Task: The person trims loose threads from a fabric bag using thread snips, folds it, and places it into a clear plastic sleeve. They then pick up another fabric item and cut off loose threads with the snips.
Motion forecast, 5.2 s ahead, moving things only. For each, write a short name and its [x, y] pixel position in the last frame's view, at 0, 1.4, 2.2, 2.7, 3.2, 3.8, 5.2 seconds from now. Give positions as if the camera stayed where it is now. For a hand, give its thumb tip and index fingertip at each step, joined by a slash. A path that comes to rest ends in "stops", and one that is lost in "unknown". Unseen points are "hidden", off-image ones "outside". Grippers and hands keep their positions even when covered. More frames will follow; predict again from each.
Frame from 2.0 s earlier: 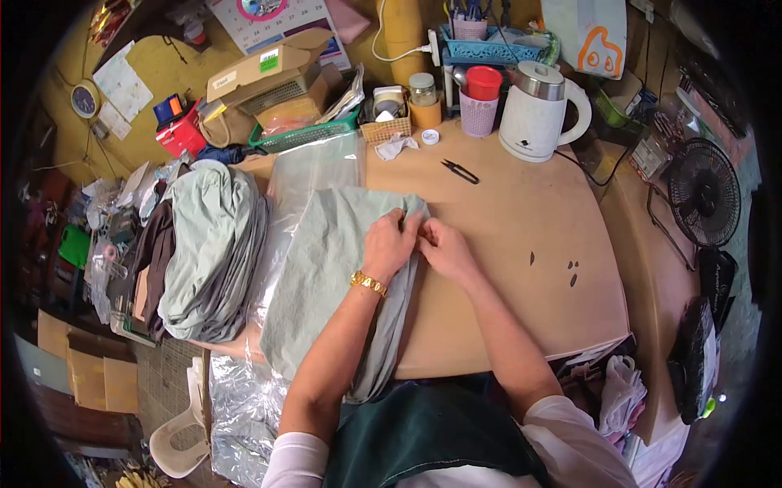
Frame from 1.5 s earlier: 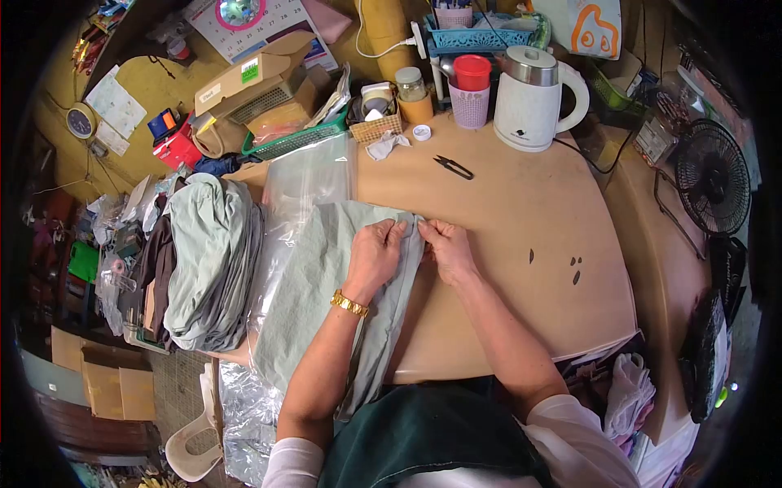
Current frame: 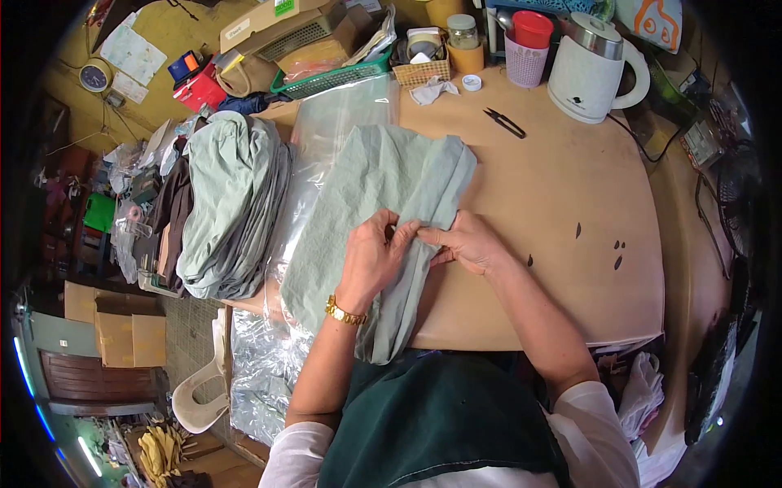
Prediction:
light green fabric shoulder bag: [364, 220] [370, 203] [377, 208] [454, 247] [443, 264] [426, 285] [425, 257]
left hand: [415, 220]/[394, 237] [405, 262]/[392, 267] [411, 249]/[406, 249] [463, 327]/[445, 284] [341, 321]/[376, 291] [359, 337]/[350, 299] unknown
right hand: [418, 229]/[412, 226] [437, 206]/[429, 208] [435, 270]/[430, 265] [482, 336]/[487, 294] [544, 305]/[522, 275] [492, 305]/[491, 252] [475, 269]/[482, 225]

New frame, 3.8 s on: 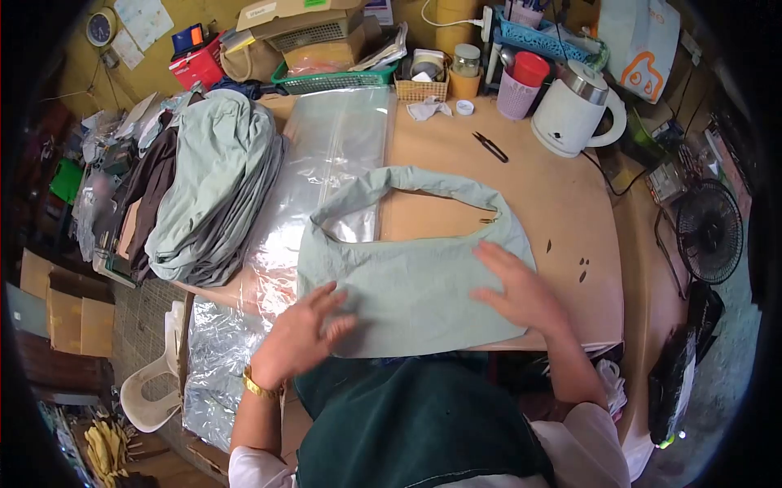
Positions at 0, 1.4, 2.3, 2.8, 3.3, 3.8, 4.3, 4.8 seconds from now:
light green fabric shoulder bag: [413, 283] [409, 259] [409, 259] [417, 250] [431, 243] [429, 245] [426, 250] [438, 232]
clear plastic sleeve: [315, 183] [315, 183] [315, 183] [315, 183] [315, 183] [315, 183] [315, 183] [319, 209]
right hand: [475, 304]/[476, 256] [457, 272]/[467, 233] [453, 275]/[467, 234] [438, 285]/[446, 234] [467, 278]/[474, 223] [416, 315]/[415, 273] [487, 305]/[482, 261] [487, 290]/[492, 248]

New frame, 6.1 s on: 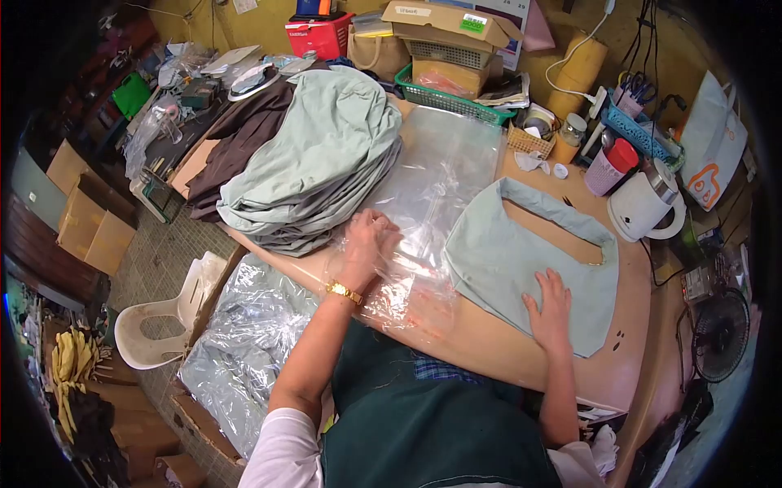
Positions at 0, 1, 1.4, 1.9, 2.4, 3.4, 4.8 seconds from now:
clear plastic sleeve: [422, 213] [419, 205] [412, 207] [401, 226] [231, 391] [423, 349] [428, 340]
left hand: [397, 236]/[393, 230] [362, 231]/[357, 213] [365, 266]/[365, 256] [363, 290]/[356, 302] [101, 461]/[98, 460] [448, 332]/[439, 320] [409, 302]/[411, 299]
right hand: [529, 298]/[541, 275] [369, 243]/[382, 205] [366, 255]/[383, 205] [359, 255]/[381, 200] [359, 255]/[376, 210] [515, 300]/[530, 269] [507, 306]/[512, 303]

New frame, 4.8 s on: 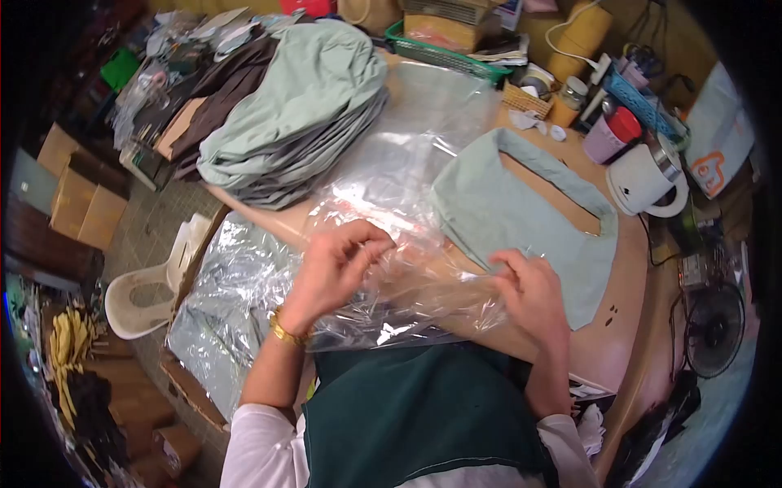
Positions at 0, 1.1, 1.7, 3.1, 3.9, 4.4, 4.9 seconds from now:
clear plastic sleeve: [409, 299] [461, 291] [436, 299] [423, 295] [362, 312] [432, 314] [412, 287]
left hand: [384, 254]/[386, 250] [426, 251]/[440, 262] [428, 233]/[439, 242] [427, 245]/[424, 241] [150, 138]/[179, 139] [323, 250]/[333, 248] [314, 195]/[336, 177]
right hand: [492, 264]/[498, 261] [459, 247]/[468, 258] [452, 270]/[454, 273] [460, 248]/[463, 252] [564, 342]/[549, 343] [593, 291]/[579, 292] [533, 344]/[530, 339]

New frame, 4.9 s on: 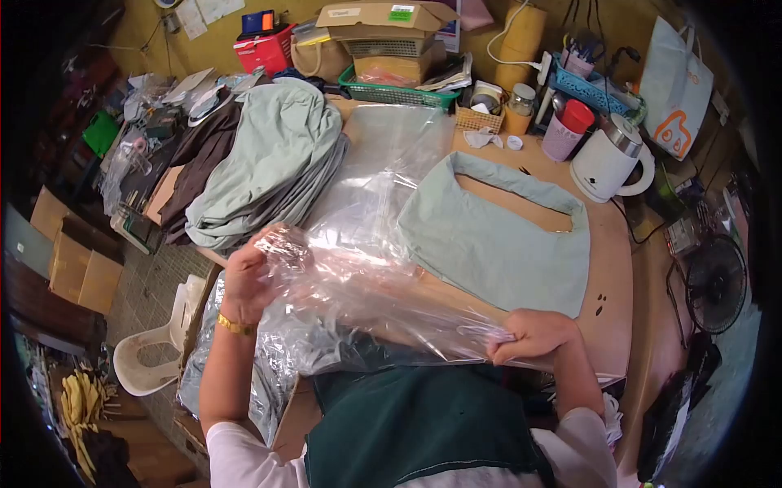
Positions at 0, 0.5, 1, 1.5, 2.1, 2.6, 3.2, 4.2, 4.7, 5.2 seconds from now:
light green fabric shoulder bag: [492, 244] [492, 244] [492, 244] [492, 244] [492, 244] [492, 244] [509, 253] [512, 263] [493, 282] [504, 283]
clear plastic sleeve: [379, 315] [448, 321] [391, 299] [393, 304] [400, 281] [421, 342] [372, 137] [422, 183] [405, 242] [394, 197]
left hand: [282, 248]/[299, 230] [334, 329]/[355, 305] [318, 267]/[331, 262] [290, 274]/[311, 278] [312, 255]/[321, 270] [328, 350]/[321, 336] [443, 251]/[428, 219] [484, 284]/[462, 239] [361, 339]/[355, 326] [330, 241]/[353, 215]
right hand: [509, 348]/[509, 344] [583, 260]/[558, 267] [523, 296]/[512, 303] [513, 310]/[502, 308] [544, 276]/[523, 292] [524, 351]/[510, 341] [498, 272]/[501, 239] [545, 321]/[537, 307] [493, 258]/[487, 245] [534, 264]/[546, 252]

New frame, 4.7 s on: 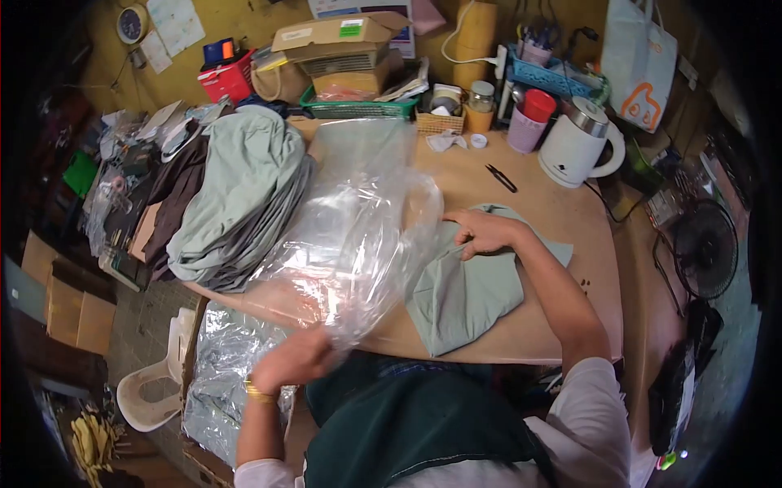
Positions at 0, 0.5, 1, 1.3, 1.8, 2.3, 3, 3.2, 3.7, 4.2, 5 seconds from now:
light green fabric shoulder bag: [470, 283] [479, 283] [416, 257] [369, 246] [363, 215] [435, 274] [438, 307] [457, 249] [517, 261] [504, 260] [471, 278]
clear plastic sleeve: [373, 256] [348, 216] [324, 203] [309, 184] [341, 242] [427, 281] [477, 301] [523, 270] [523, 267] [503, 270] [490, 285]
left hand: [342, 355]/[335, 343] [294, 266]/[310, 239] [283, 276]/[284, 208] [259, 282]/[261, 196] [417, 354]/[463, 258] [457, 390]/[510, 333] [548, 241]/[543, 234] [628, 345]/[629, 343] [455, 328]/[448, 331] [447, 323]/[450, 322] [401, 302]/[405, 296]
right hand: [466, 260]/[459, 247] [506, 260]/[517, 246] [468, 230]/[448, 213] [401, 219]/[387, 214] [386, 164]/[392, 148] [405, 263]/[403, 230] [389, 308]/[370, 270] [427, 246]/[425, 205] [448, 256]/[446, 222] [417, 256]/[420, 224] [452, 222]/[478, 188]

